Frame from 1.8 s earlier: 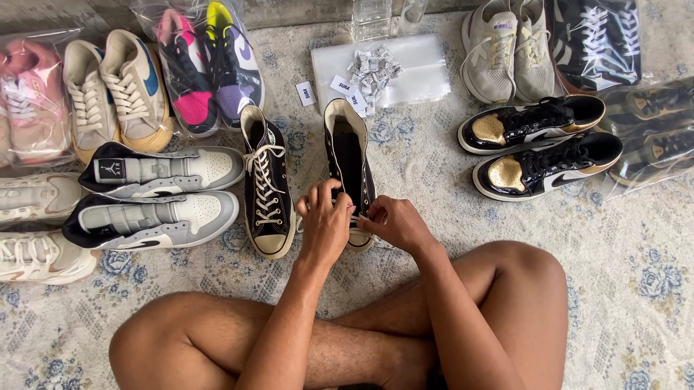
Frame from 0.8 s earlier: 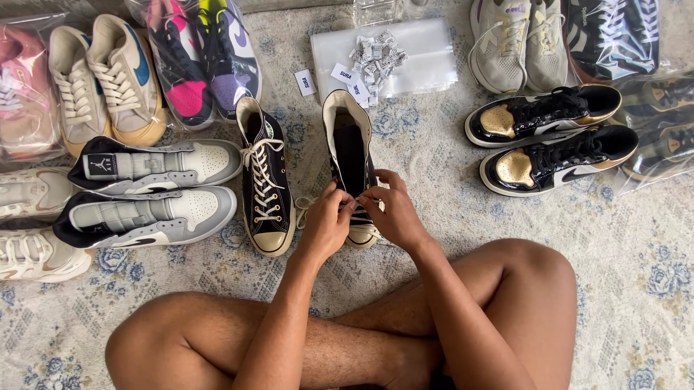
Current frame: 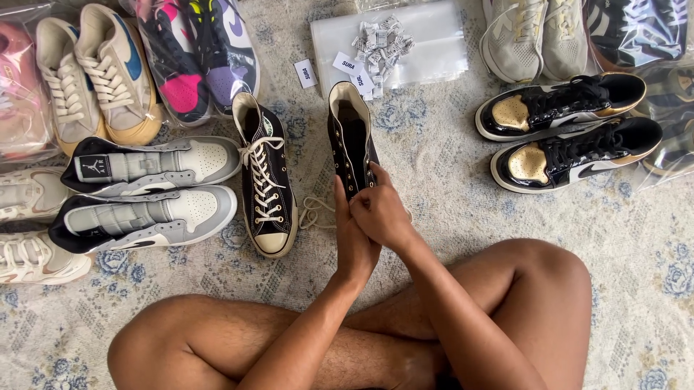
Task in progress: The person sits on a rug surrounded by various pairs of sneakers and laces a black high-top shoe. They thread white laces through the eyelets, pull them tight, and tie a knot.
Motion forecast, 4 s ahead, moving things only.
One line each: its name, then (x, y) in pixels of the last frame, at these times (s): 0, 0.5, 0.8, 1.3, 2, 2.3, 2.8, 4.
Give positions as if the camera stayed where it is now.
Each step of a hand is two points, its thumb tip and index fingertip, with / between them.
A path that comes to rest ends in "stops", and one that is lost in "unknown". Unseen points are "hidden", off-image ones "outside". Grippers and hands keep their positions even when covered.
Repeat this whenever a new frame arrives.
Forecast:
white shoelace: (314, 211) (320, 211) (370, 209) (366, 216) (370, 224) (373, 220) (369, 214) (359, 211)
left hand: (363, 203)/(349, 173) (373, 205)/(345, 174) (368, 215)/(368, 215) (335, 208)/(334, 222) (358, 238)/(360, 221) (358, 235)/(354, 232) (322, 262)/(324, 260) (341, 224)/(328, 205)
right hand: (356, 205)/(351, 206) (355, 205)/(350, 209) (373, 190)/(370, 201) (399, 197)/(406, 218) (370, 247)/(380, 221) (370, 245)/(382, 237) (417, 227)/(421, 219) (373, 219)/(380, 201)

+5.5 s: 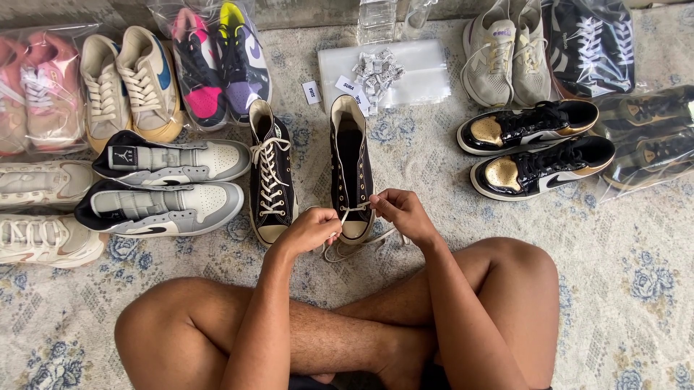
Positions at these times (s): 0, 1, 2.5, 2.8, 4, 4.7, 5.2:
white shoelace: (355, 211) (369, 203) (410, 162) (364, 184) (320, 189) (328, 196) (355, 211)
left hand: (339, 230)/(334, 239) (348, 213)/(347, 201) (359, 197)/(358, 197) (339, 182)/(347, 179) (239, 159)/(249, 152) (263, 165)/(273, 156) (478, 294)/(483, 290)
right hand: (373, 198)/(372, 210) (401, 182)/(400, 205) (527, 97)/(517, 116) (421, 135)/(414, 147) (394, 194)/(402, 212) (397, 201)/(407, 210) (378, 220)/(375, 205)

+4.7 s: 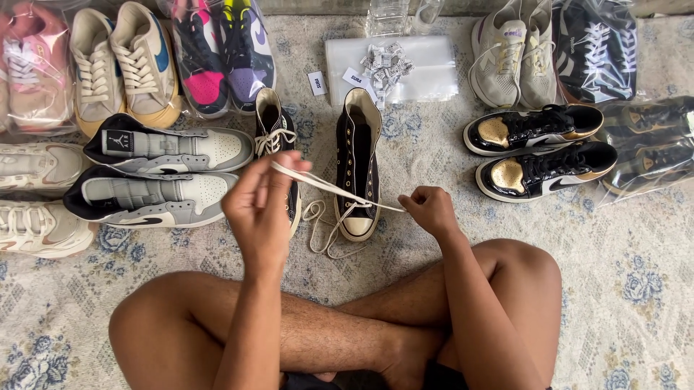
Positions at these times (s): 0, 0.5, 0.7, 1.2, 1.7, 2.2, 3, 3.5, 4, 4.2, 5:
white shoelace: (339, 194) (377, 212) (385, 214) (368, 199) (347, 194) (352, 204) (359, 207) (313, 207) (366, 205) stops
left hand: (284, 159)/(294, 150) (506, 303)/(513, 299) (528, 350)/(541, 332) (373, 245)/(364, 257) (389, 246)/(375, 260) (340, 173)/(352, 182) (360, 215)/(348, 204) (373, 215)/(366, 196) (359, 204)/(363, 198) (359, 203)/(362, 199) (362, 194)/(360, 201)
right hand: (403, 201)/(413, 211) (387, 220)/(383, 204) (394, 210)/(390, 199) (394, 137)/(383, 127) (299, 127)/(287, 108) (385, 192)/(365, 179) (383, 211)/(375, 198) (380, 210)/(374, 192) (378, 214)/(368, 186) (381, 214)/(367, 190) (372, 215)/(373, 208)

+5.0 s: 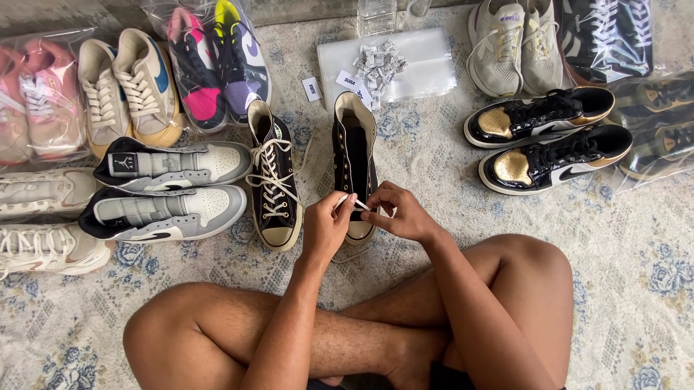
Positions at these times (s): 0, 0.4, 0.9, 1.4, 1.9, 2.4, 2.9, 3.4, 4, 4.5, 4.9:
left hand: (354, 198)/(353, 205) (349, 197)/(350, 205) (352, 196)/(357, 200) (351, 196)/(353, 217) (353, 199)/(354, 195) (357, 196)/(360, 197) (339, 189)/(345, 188) (339, 189)/(345, 187) (337, 190)/(342, 187) (346, 192)/(352, 192) (354, 195)/(359, 196)
right hand: (367, 217)/(368, 210) (368, 219)/(370, 214) (373, 212)/(371, 214) (373, 206)/(370, 208) (374, 203)/(372, 206) (367, 205)/(366, 206) (374, 213)/(374, 220) (384, 213)/(380, 214) (409, 215)/(413, 218) (378, 203)/(372, 190) (366, 216)/(360, 197)

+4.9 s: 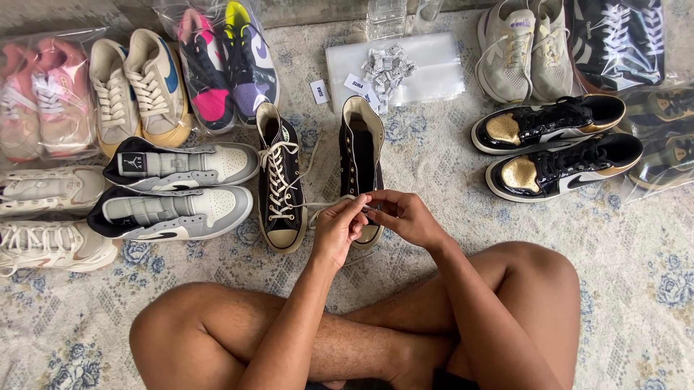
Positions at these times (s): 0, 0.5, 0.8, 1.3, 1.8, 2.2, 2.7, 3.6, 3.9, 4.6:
left hand: (362, 197)/(367, 198) (361, 195)/(366, 197) (358, 196)/(363, 197) (351, 192)/(357, 192) (339, 189)/(344, 187) (345, 191)/(350, 189) (365, 200)/(364, 196) (340, 190)/(337, 194) (335, 191)/(309, 194) (343, 199)/(342, 188)
right hand: (373, 218)/(368, 199) (372, 218)/(367, 199) (372, 219)/(366, 202) (391, 213)/(386, 210) (427, 224)/(424, 223) (411, 212)/(412, 197) (369, 208)/(363, 204) (403, 213)/(405, 216) (411, 216)/(415, 221) (427, 204)/(429, 209)

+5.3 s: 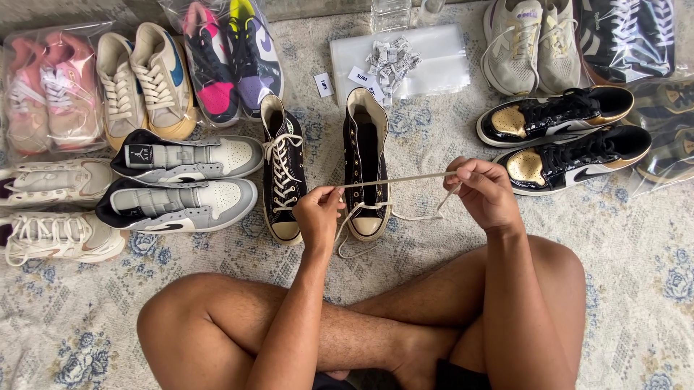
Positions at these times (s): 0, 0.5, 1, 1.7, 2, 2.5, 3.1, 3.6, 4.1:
white shoelace: (385, 182) (391, 183) (383, 165) (381, 192) (379, 193) (380, 193) (382, 184) (381, 183) (378, 192)
left hand: (340, 193)/(338, 189) (342, 200)/(340, 194) (347, 188)/(343, 181) (352, 197)/(353, 189) (352, 197)/(351, 189) (354, 198)/(349, 193) (352, 199)/(351, 195) (358, 196)/(353, 198) (353, 196)/(340, 177)
right hand: (463, 172)/(459, 181) (481, 161)/(474, 168) (416, 189)/(434, 160) (386, 206)/(382, 201) (378, 209)/(370, 205) (373, 210)/(369, 207) (369, 204)/(369, 200) (369, 200)/(368, 200) (386, 208)/(385, 210)

